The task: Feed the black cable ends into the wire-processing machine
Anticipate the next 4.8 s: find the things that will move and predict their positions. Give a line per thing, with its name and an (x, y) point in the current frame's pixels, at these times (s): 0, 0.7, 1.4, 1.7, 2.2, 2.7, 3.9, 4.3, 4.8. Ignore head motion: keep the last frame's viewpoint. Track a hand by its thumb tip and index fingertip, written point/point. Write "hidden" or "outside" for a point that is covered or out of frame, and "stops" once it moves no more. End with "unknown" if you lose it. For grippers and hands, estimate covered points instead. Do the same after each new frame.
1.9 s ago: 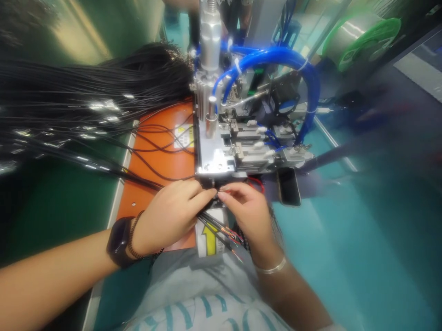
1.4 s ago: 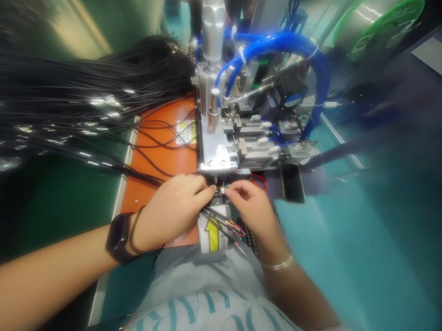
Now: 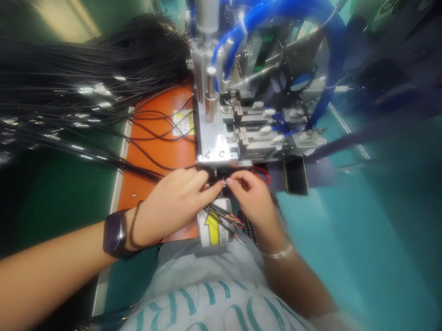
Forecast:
bunch of black cables with stripped ends: (146, 174) (139, 170) (135, 179) (128, 172) (131, 165) (134, 181) (134, 182) (134, 176) (139, 175)
left hand: (204, 190)/(221, 183) (196, 190)/(200, 193) (187, 210)/(200, 198) (187, 196)/(195, 194) (189, 189)/(197, 181) (205, 198)/(212, 190) (202, 190)/(200, 194) (201, 189)/(199, 196) (202, 194)/(217, 185)
right hand: (229, 180)/(229, 183) (228, 180)/(224, 179) (228, 230)/(211, 235) (221, 221)/(204, 221) (229, 190)/(225, 187) (220, 194)/(218, 194) (231, 185)/(226, 188) (222, 188)/(212, 189) (228, 186)/(226, 190)

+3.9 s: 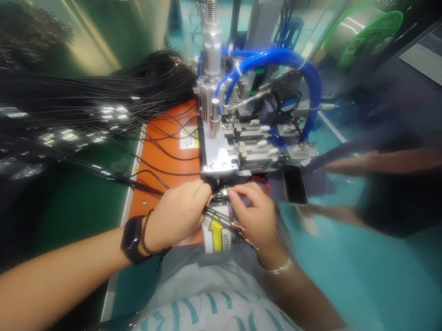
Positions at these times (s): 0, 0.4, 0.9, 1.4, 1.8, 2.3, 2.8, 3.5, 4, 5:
left hand: (207, 197)/(204, 202) (205, 196)/(204, 203) (207, 201)/(220, 193) (210, 206)/(222, 193) (204, 205)/(225, 192) (203, 208)/(224, 192) (204, 210)/(225, 193) (207, 203)/(226, 192) (210, 203)/(210, 203) (196, 218)/(201, 214)
right hand: (233, 192)/(229, 196) (224, 196)/(216, 197) (230, 194)/(229, 197) (231, 194)/(230, 196) (231, 188)/(229, 190) (232, 188)/(230, 193) (232, 189)/(230, 193) (228, 189)/(228, 193) (230, 189)/(230, 192) (221, 242)/(204, 245)

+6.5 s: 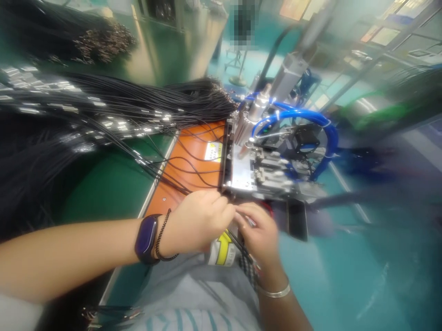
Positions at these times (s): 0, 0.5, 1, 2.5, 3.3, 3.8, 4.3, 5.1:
bunch of black cables with stripped ends: (173, 183) (173, 185) (172, 186) (176, 183) (182, 184) (183, 185) (184, 186) (179, 187)
left hand: (221, 216)/(222, 217) (223, 214)/(243, 208) (225, 209)/(224, 212) (220, 207)/(232, 204) (218, 209)/(236, 206) (219, 210)/(237, 206) (219, 211)/(238, 207) (216, 215)/(238, 207)
right hand: (235, 213)/(232, 210) (237, 212)/(238, 214) (242, 222)/(238, 218) (242, 209)/(240, 213) (242, 209)/(241, 211) (245, 207)/(241, 209) (244, 207)/(241, 209) (242, 205)/(239, 209)

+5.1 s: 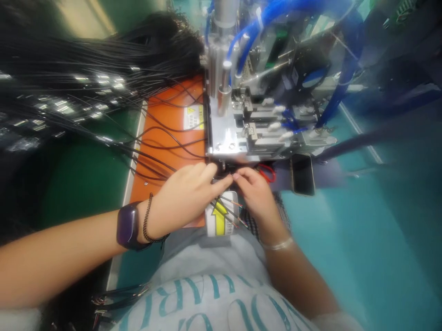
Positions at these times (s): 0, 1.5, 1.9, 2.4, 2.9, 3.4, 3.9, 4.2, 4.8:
bunch of black cables with stripped ends: (155, 168) (138, 163) (146, 169) (146, 171) (149, 169) (149, 164) (152, 165) stops
left hand: (206, 189)/(230, 176) (205, 184)/(204, 178) (213, 198)/(223, 187) (216, 191)/(217, 190) (209, 196)/(215, 195) (209, 181)/(227, 172) (216, 183)/(228, 179) (213, 183)/(226, 178) (213, 182)/(232, 176)
right hand: (234, 174)/(233, 178) (236, 191)/(226, 186) (236, 185)/(238, 181) (239, 187)/(239, 184) (231, 186)/(224, 185) (234, 177)/(234, 182) (236, 178)/(236, 184) (235, 179)/(235, 182) (234, 174)/(235, 179)

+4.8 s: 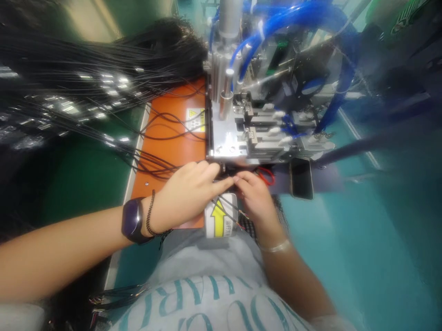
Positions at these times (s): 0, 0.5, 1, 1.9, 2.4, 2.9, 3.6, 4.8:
left hand: (214, 185)/(232, 179) (218, 187)/(222, 183) (202, 197)/(203, 200) (203, 184)/(205, 184) (214, 200)/(219, 194) (214, 186)/(222, 188) (220, 186)/(212, 186) (216, 189)/(228, 183)
right hand: (234, 178)/(234, 182) (236, 178)/(233, 181) (236, 181)/(234, 179) (228, 203)/(216, 204) (230, 191)/(231, 188) (238, 184)/(236, 184) (236, 189)/(236, 181) (235, 182)/(234, 185)

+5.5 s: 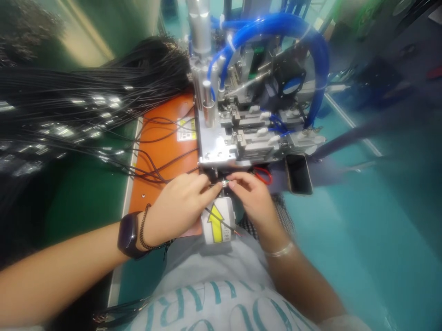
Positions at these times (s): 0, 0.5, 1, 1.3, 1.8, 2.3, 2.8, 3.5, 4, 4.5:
bunch of black cables with stripped ends: (148, 177) (150, 177) (151, 176) (152, 177) (151, 178) (147, 179) (138, 163) (138, 174) stops
left hand: (208, 197)/(221, 186) (206, 202)/(225, 184) (208, 198)/(225, 184) (214, 197)/(220, 187) (203, 194)/(204, 198) (192, 208)/(200, 198) (188, 183)/(198, 178) (210, 192)/(214, 196) (208, 190)/(205, 195) (207, 192)/(203, 197)
right hand: (231, 182)/(228, 179) (231, 179)/(228, 181) (228, 180)/(227, 184) (228, 178)/(225, 177) (228, 180)/(229, 184) (231, 236)/(211, 245) (211, 210)/(194, 202) (227, 188)/(229, 184) (227, 189)/(223, 190) (225, 182)/(222, 172)

